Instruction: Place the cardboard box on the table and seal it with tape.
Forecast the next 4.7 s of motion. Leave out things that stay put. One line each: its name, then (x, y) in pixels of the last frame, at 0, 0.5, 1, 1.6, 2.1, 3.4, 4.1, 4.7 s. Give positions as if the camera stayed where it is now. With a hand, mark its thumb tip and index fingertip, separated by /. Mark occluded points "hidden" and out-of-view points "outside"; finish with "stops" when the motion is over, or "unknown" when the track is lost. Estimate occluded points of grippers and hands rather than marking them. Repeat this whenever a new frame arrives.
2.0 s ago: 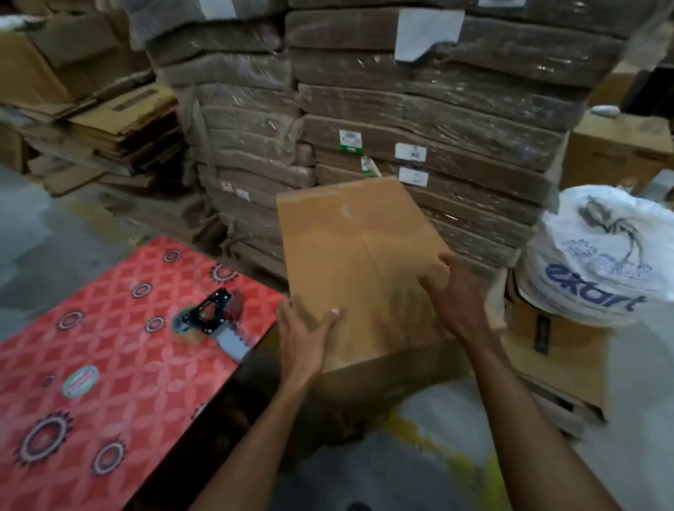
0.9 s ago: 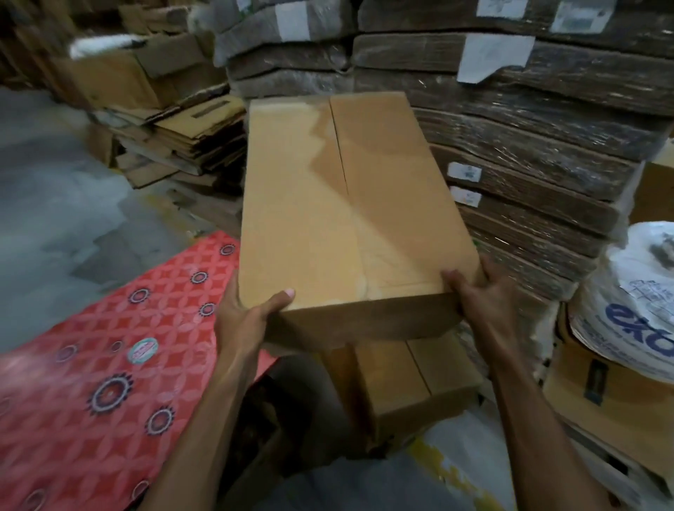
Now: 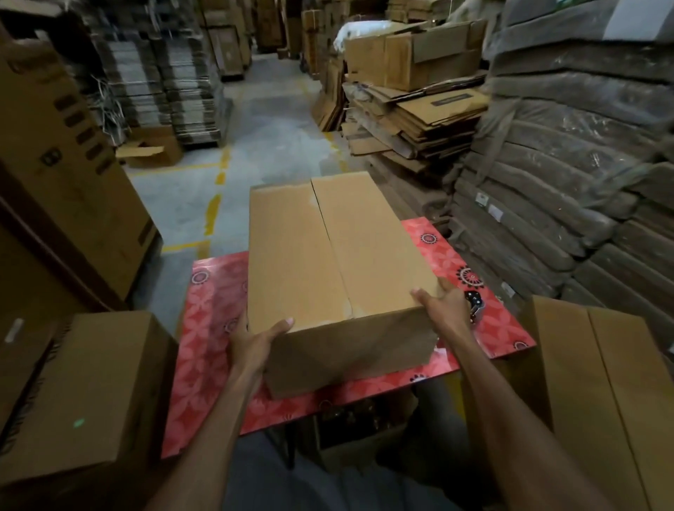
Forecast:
plain brown cardboard box: (337, 272) (333, 275) (323, 282) (361, 299) (395, 299) stops
tape dispenser with grey handle: (473, 305) (463, 308) (462, 297) (414, 175) (345, 189) (377, 184) (378, 193) (372, 194)
left hand: (293, 322)/(269, 305) (308, 279)/(272, 261) (305, 270)/(271, 250) (371, 280)/(343, 275) (316, 204)/(325, 208) (293, 167)/(293, 169) (308, 195)/(300, 190) (306, 201)/(297, 206)
right hand: (414, 290)/(426, 283) (452, 335)/(466, 343) (452, 314)/(461, 329) (419, 215)/(423, 213) (363, 229)/(358, 226) (375, 211)/(379, 219) (379, 226)/(378, 229) (377, 228)/(376, 229)

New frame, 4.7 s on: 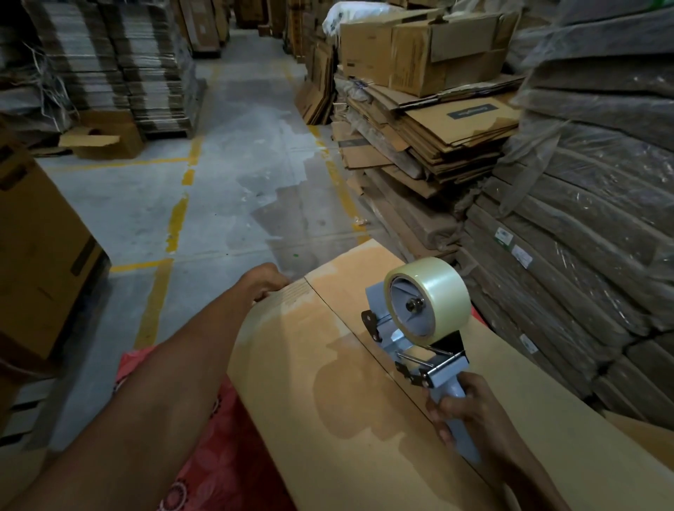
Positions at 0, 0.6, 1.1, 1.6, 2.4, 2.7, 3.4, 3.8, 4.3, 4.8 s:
tape dispenser with grey handle: (421, 335) (422, 317) (407, 285) (405, 304) (376, 333) (367, 325) (377, 308) (355, 309) (345, 298) (392, 354)
left hand: (295, 284)/(279, 288) (305, 241)/(303, 261) (349, 291)/(355, 295) (341, 316)/(353, 319) (313, 344)/(314, 336) (312, 341)/(308, 337) (302, 261)/(293, 262) (302, 273)/(297, 277) (317, 290)/(313, 292) (311, 285)/(315, 266)
right hand: (435, 412)/(429, 406) (429, 395)/(421, 386) (407, 372)/(400, 359) (406, 400)/(398, 386) (402, 429)/(396, 414) (392, 421)/(393, 407) (384, 387)/(376, 377) (373, 375)/(376, 374) (373, 359)/(372, 361) (430, 432)/(440, 437)

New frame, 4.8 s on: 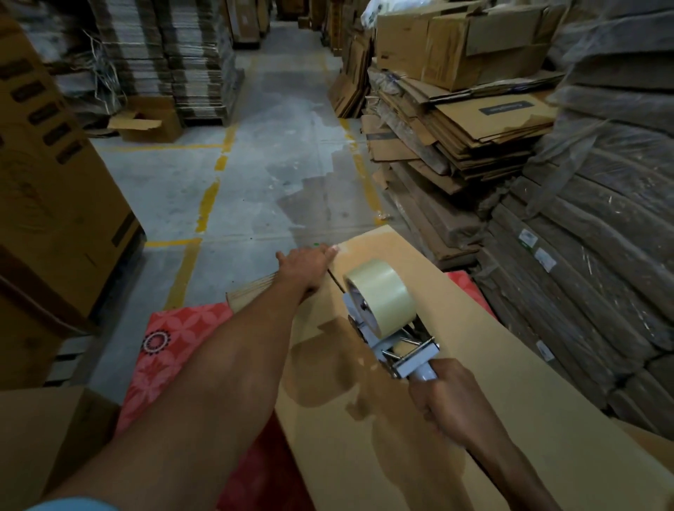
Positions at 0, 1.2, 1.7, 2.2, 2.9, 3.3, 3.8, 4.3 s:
tape dispenser with grey handle: (390, 325) (435, 373) (465, 428) outside (542, 494) outside outside outside
left hand: (323, 261)/(329, 245) (362, 296)/(331, 262) (370, 312)/(342, 277) (425, 390)/(390, 331) (383, 384)/(374, 340) (407, 357)/(374, 323) (444, 431)/(424, 366) (519, 488)/(481, 406)
right hand: (418, 397)/(427, 402) (450, 434)/(458, 450) (497, 494)/(506, 509) outside outside outside outside outside

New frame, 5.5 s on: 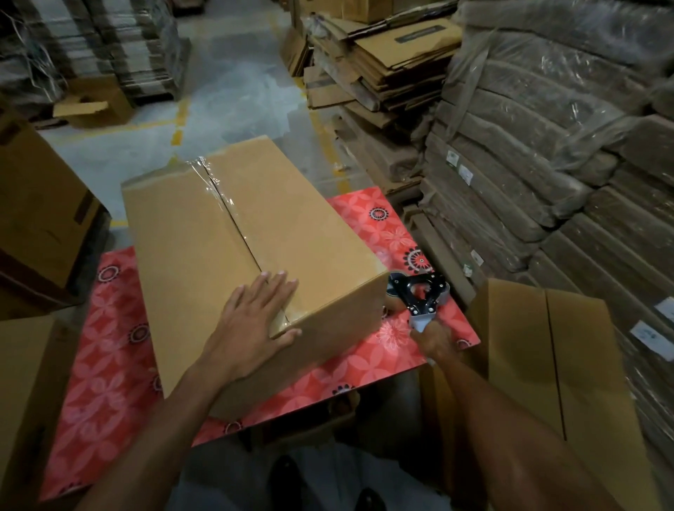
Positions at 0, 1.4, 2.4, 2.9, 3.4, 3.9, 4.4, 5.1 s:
plain brown cardboard box: (247, 263) (247, 263) (247, 263) (247, 263) (247, 263) (247, 263) (246, 273) (188, 286)
left hand: (300, 329)/(294, 277) (193, 169)/(194, 151) (224, 209)/(224, 190) (241, 235)/(243, 212) (250, 250)/(247, 224) (253, 263)/(253, 237) (230, 282)/(223, 256) (275, 291)/(261, 249)
right hand: (411, 331)/(426, 339) (186, 185)/(202, 173) (209, 230)/(226, 210) (227, 264)/(243, 240) (244, 297)/(258, 266) (270, 349)/(286, 311) (236, 349)/(293, 303) (296, 286)/(312, 252)

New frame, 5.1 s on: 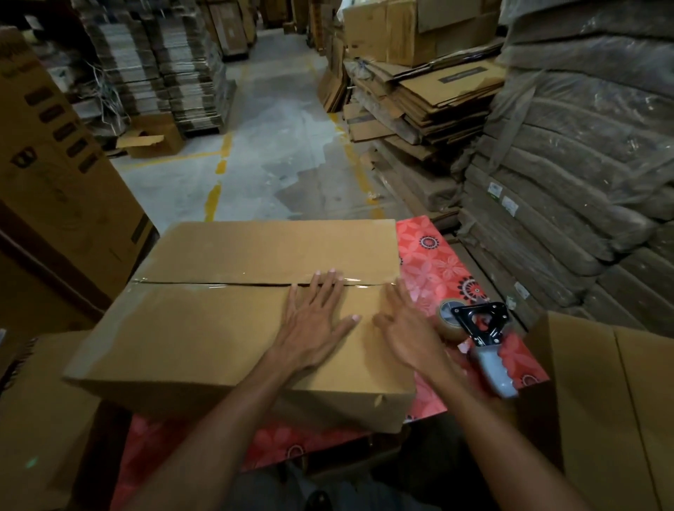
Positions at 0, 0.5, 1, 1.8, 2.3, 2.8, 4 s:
plain brown cardboard box: (258, 306) (290, 309) stops
tape dispenser with grey handle: (479, 335) (479, 335) (479, 335) (498, 276) (430, 175) (408, 202) (411, 207)
left hand: (356, 314)/(340, 273) (370, 299)/(346, 267) (400, 282)/(396, 249) (428, 278)/(417, 244) (394, 196)/(393, 211) (368, 225)/(369, 214) (382, 201)/(373, 208)
right hand: (375, 310)/(387, 278) (389, 286)/(384, 267) (469, 301)/(458, 306) (496, 318)/(495, 326) (426, 229)/(432, 232) (401, 253)/(408, 257) (414, 248)/(412, 256)

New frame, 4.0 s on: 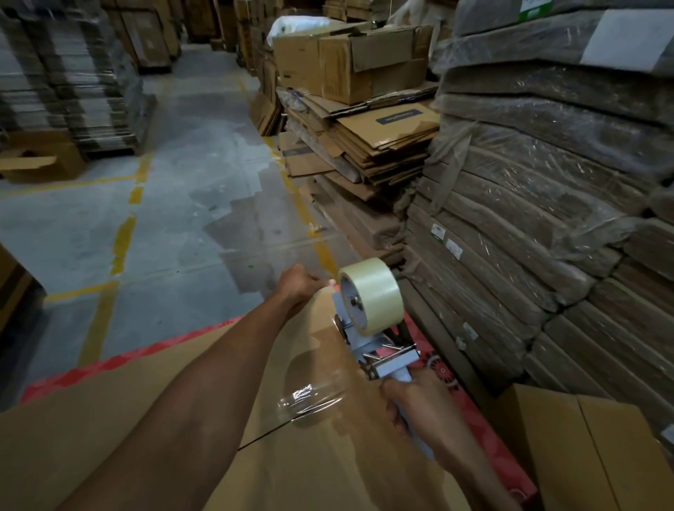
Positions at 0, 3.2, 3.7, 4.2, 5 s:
tape dispenser with grey handle: (376, 327) hidden (516, 474) (535, 507) (514, 448)
left hand: (331, 284)/(321, 292) (421, 363)/(404, 383) (448, 408)/(445, 410) (463, 421)/(447, 409) (458, 426)/(445, 416)

